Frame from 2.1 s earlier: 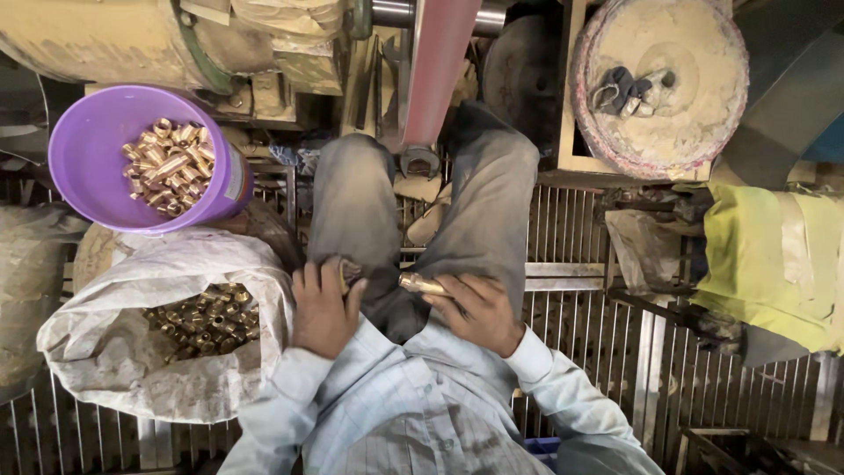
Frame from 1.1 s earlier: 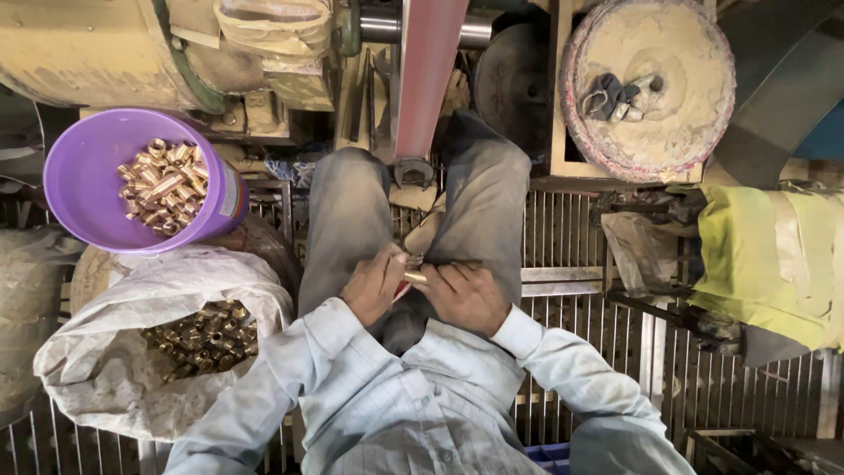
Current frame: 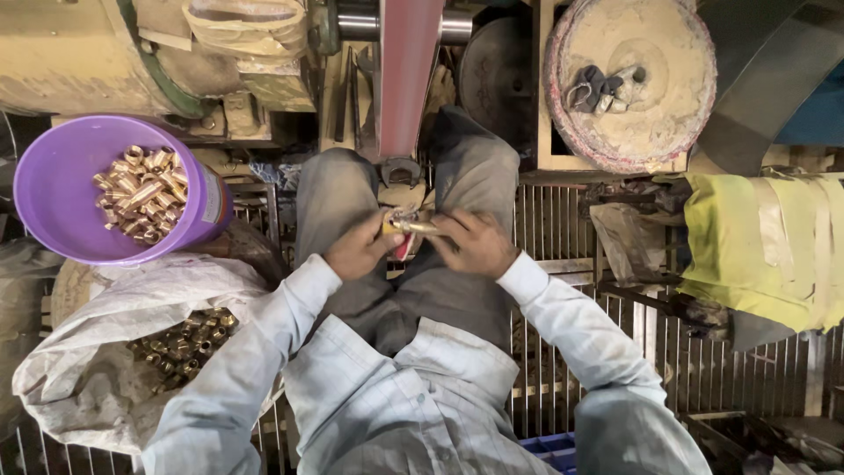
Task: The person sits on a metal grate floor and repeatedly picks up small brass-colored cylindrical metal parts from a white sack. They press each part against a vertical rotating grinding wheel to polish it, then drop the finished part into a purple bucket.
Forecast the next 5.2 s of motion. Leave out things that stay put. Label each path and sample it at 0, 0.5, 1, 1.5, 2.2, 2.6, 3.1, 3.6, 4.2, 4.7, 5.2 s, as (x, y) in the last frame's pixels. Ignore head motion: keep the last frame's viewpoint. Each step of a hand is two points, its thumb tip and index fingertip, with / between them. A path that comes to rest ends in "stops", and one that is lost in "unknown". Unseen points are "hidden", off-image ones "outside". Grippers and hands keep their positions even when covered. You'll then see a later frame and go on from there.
long brass cylindrical part: (418, 227) (410, 168) (406, 161) (408, 163) (404, 164) (413, 208) (412, 166) (409, 162) (410, 170) (421, 196) (404, 167)
worn yellow and red holding pad: (400, 234) (394, 179) (394, 175) (395, 177) (394, 178) (399, 213) (401, 180) (399, 180) (400, 185) (400, 205) (397, 184)
left hand: (400, 237)/(407, 217) (395, 174)/(407, 172) (395, 167)/(403, 166) (393, 169)/(402, 168) (395, 168)/(403, 167) (399, 223)/(395, 193) (404, 179)/(410, 170) (401, 173)/(408, 169) (401, 178)/(406, 169) (398, 212)/(399, 181) (397, 177)/(406, 172)
right hand: (431, 236)/(434, 218) (428, 175)/(425, 160) (425, 167)/(419, 149) (416, 168)/(412, 155) (415, 162)/(421, 174) (435, 218)/(433, 197) (426, 172)/(425, 154) (423, 166)/(417, 150) (421, 157)/(429, 176) (432, 205)/(428, 186) (428, 170)/(418, 153)

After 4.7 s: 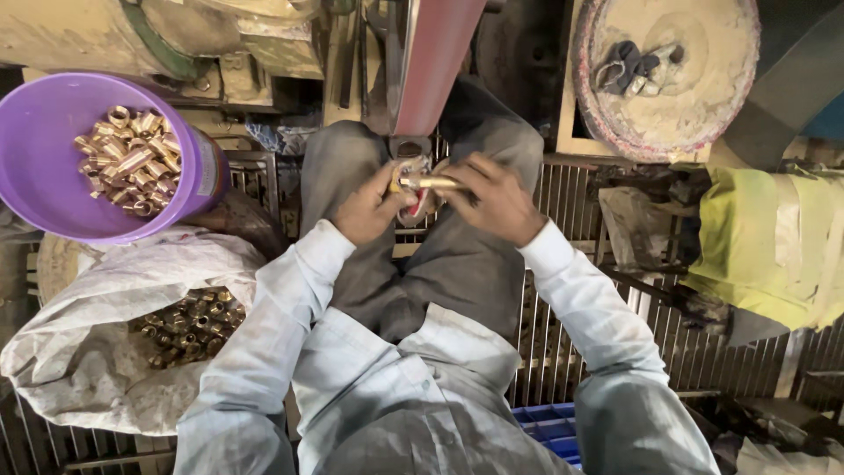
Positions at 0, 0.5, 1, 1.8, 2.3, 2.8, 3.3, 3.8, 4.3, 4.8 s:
long brass cylindrical part: (434, 182) (416, 146) (419, 142) (414, 143) (427, 206) (420, 144) (419, 142) (419, 143) (417, 143) (430, 146)
worn yellow and red holding pad: (410, 189) (406, 163) (405, 158) (405, 160) (411, 207) (409, 159) stops
left hand: (408, 196)/(410, 162) (407, 156)/(417, 151) (408, 151)/(415, 147) (406, 150)/(413, 149) (411, 218)/(408, 185) (412, 157)/(422, 151) stops
right hand: (447, 194)/(444, 173) (443, 153)/(434, 134) (429, 149)/(429, 137) (426, 145)/(425, 138) (448, 218)/(449, 194) (444, 154)/(437, 139) (439, 150)/(435, 130) (433, 148)/(431, 139) (432, 137)/(443, 155) (432, 134)/(435, 164)

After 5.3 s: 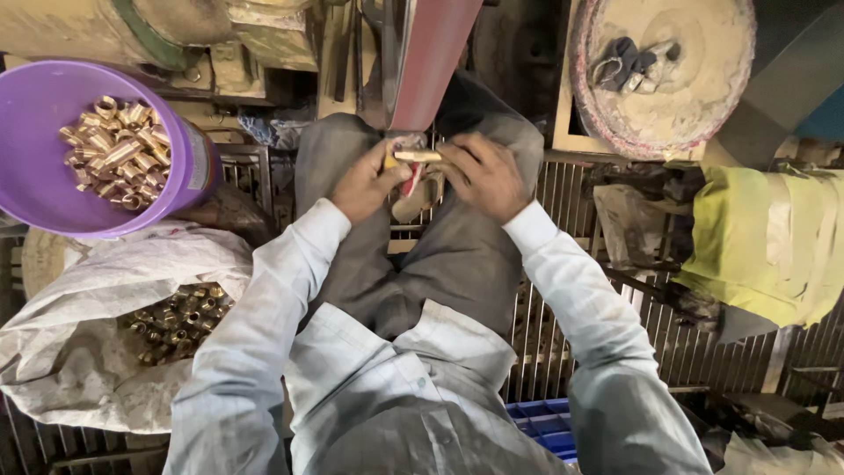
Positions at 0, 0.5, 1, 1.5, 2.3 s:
long brass cylindrical part: (419, 156) (421, 140) (421, 154) (344, 231) (360, 227)
worn yellow and red holding pad: (404, 166) (407, 157) (395, 163) (319, 221) hidden
left hand: (407, 169)/(415, 143) (411, 151)/(421, 146) (400, 162)/(406, 143) (329, 238)/(321, 205) (37, 79)/(29, 89)
right hand: (441, 165)/(439, 147) (440, 149)/(438, 133) (434, 142)/(437, 175) (359, 235)/(363, 247) (367, 240)/(382, 238)

